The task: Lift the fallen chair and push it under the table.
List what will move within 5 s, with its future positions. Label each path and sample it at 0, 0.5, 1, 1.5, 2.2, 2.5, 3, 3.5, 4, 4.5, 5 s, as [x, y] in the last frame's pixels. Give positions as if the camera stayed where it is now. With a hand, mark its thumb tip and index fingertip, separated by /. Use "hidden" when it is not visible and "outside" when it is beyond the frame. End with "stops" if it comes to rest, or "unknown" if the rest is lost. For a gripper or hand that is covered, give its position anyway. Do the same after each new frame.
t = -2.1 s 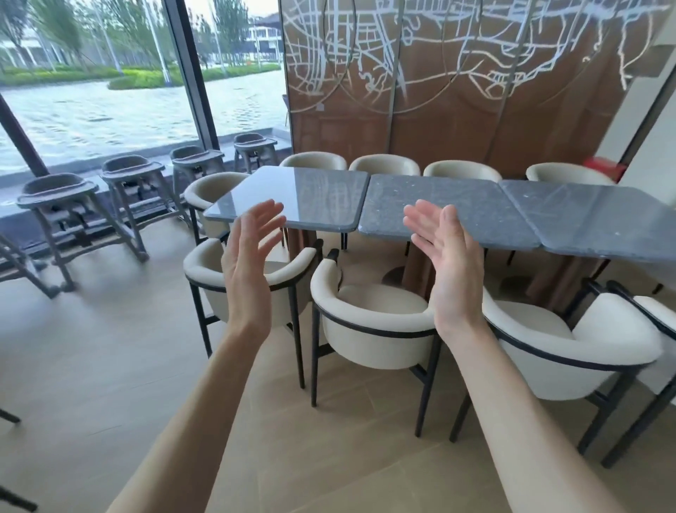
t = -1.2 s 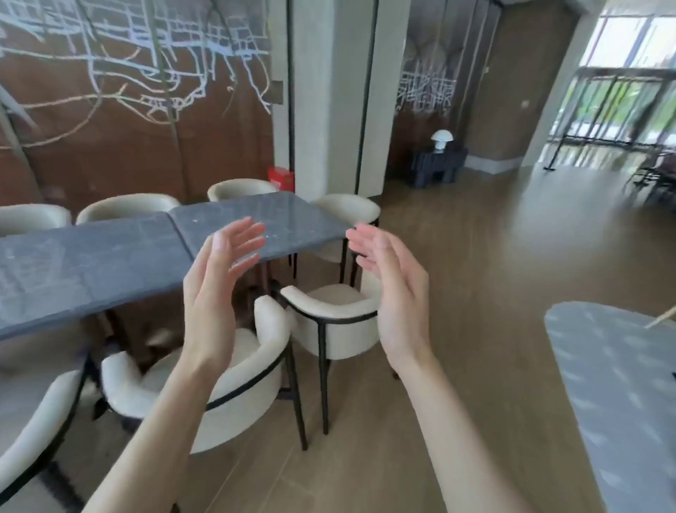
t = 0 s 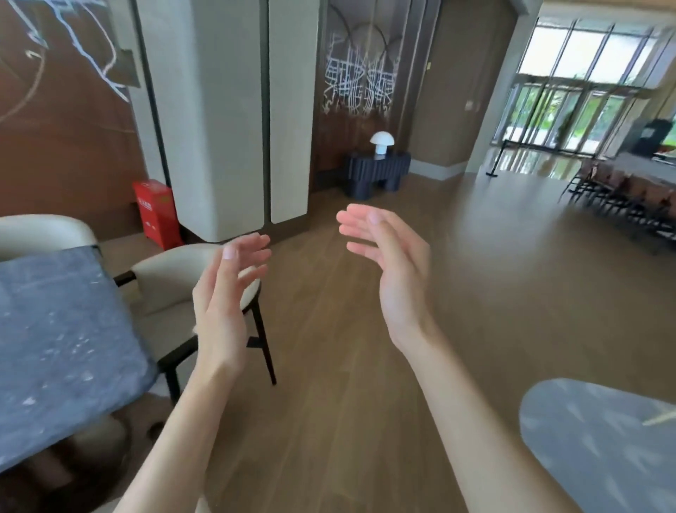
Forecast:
cream armchair with black legs: [42, 233] [42, 233] [42, 233] [42, 233] [42, 233] [42, 233] [42, 233] [42, 233] [42, 233] [19, 253] [29, 278]
left hand: [229, 244]/[264, 239] [273, 154]/[283, 155] [224, 149]/[230, 151] [194, 121]/[199, 123] [89, 124]/[89, 128] [30, 118]/[30, 123] outside outside outside [16, 212]/[24, 220] [34, 227]/[27, 234]
right hand: [376, 217]/[347, 212] [349, 133]/[337, 133] [271, 130]/[264, 134] [219, 114]/[214, 117] [100, 113]/[95, 116] [38, 106]/[32, 111] outside outside outside outside outside

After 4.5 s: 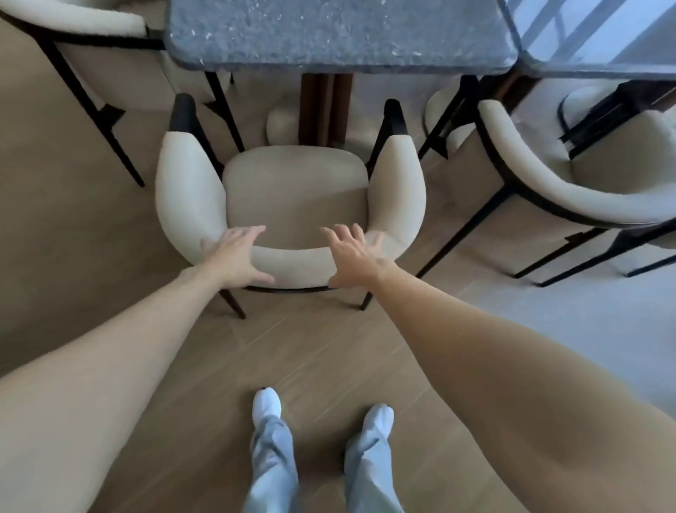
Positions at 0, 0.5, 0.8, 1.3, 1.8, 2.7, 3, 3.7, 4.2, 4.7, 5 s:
cream armchair with black legs: [294, 206] [296, 209] [302, 196] [305, 197] [307, 197] [298, 205] stops
cream armchair with black legs: [576, 175] [576, 175] [576, 175] [576, 175] [576, 175] [576, 175] [576, 175] [603, 166] [596, 175] [579, 183] [579, 185]
left hand: [275, 281]/[262, 227] [264, 299]/[274, 245] [268, 283]/[280, 232] [270, 280]/[277, 230] [274, 279]/[279, 231] outside outside [608, 237]/[590, 192] [591, 239]/[579, 207] [568, 249]/[557, 216] [575, 254]/[558, 218]
right hand: [334, 286]/[328, 232] [352, 278]/[336, 251] [355, 267]/[341, 240] [346, 273]/[336, 234] [346, 277]/[337, 235] outside outside [671, 237]/[649, 190] [653, 238]/[632, 203] [623, 245]/[603, 214] [623, 253]/[603, 219]

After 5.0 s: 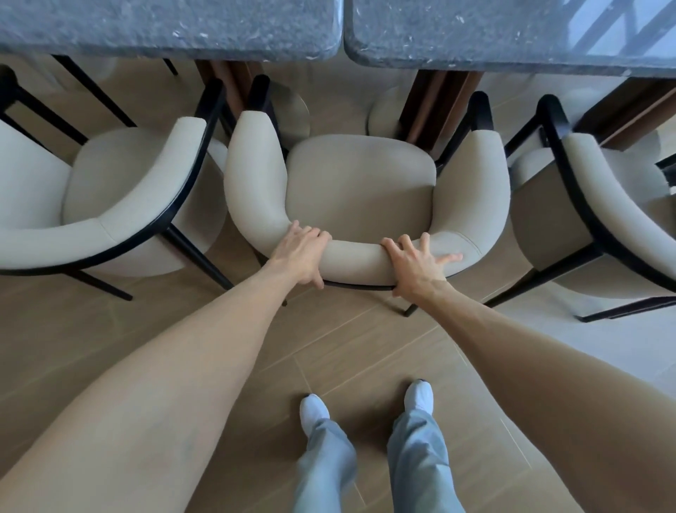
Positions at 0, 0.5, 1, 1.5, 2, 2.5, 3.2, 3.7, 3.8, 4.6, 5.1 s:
cream armchair with black legs: [361, 201] [368, 201] [370, 197] [355, 208] [348, 211] stops
cream armchair with black legs: [602, 212] [602, 212] [602, 212] [602, 212] [602, 212] [602, 212] [602, 212] outside outside outside outside
left hand: [327, 287]/[325, 239] [347, 184]/[332, 173] [340, 290]/[332, 230] [334, 298]/[329, 250] [630, 149]/[592, 133] outside outside outside outside outside/[675, 275] [675, 324]/outside
right hand: [402, 294]/[388, 247] [346, 212]/[366, 184] [400, 306]/[396, 244] [413, 296]/[404, 256] [656, 168]/[646, 150] outside outside outside outside outside outside

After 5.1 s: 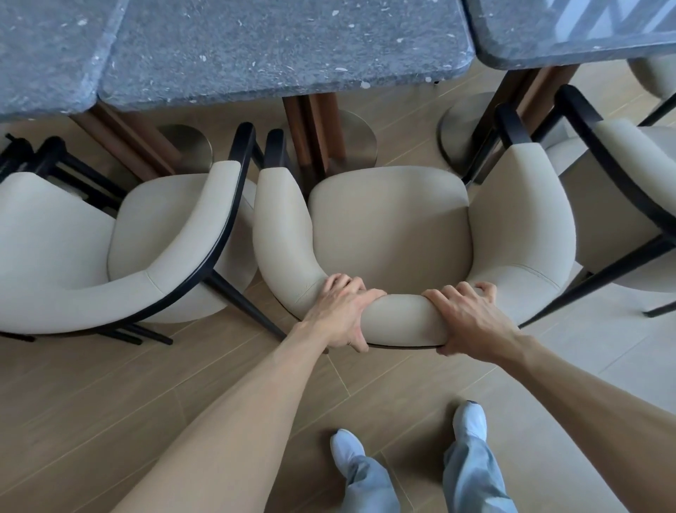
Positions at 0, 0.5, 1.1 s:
cream armchair with black legs: [399, 243] [394, 232] [373, 215]
left hand: [366, 348]/[385, 293] [361, 334]/[380, 282] [274, 87]/[305, 99]
right hand: [437, 349]/[424, 296] [430, 338]/[416, 287] [513, 73]/[478, 92]

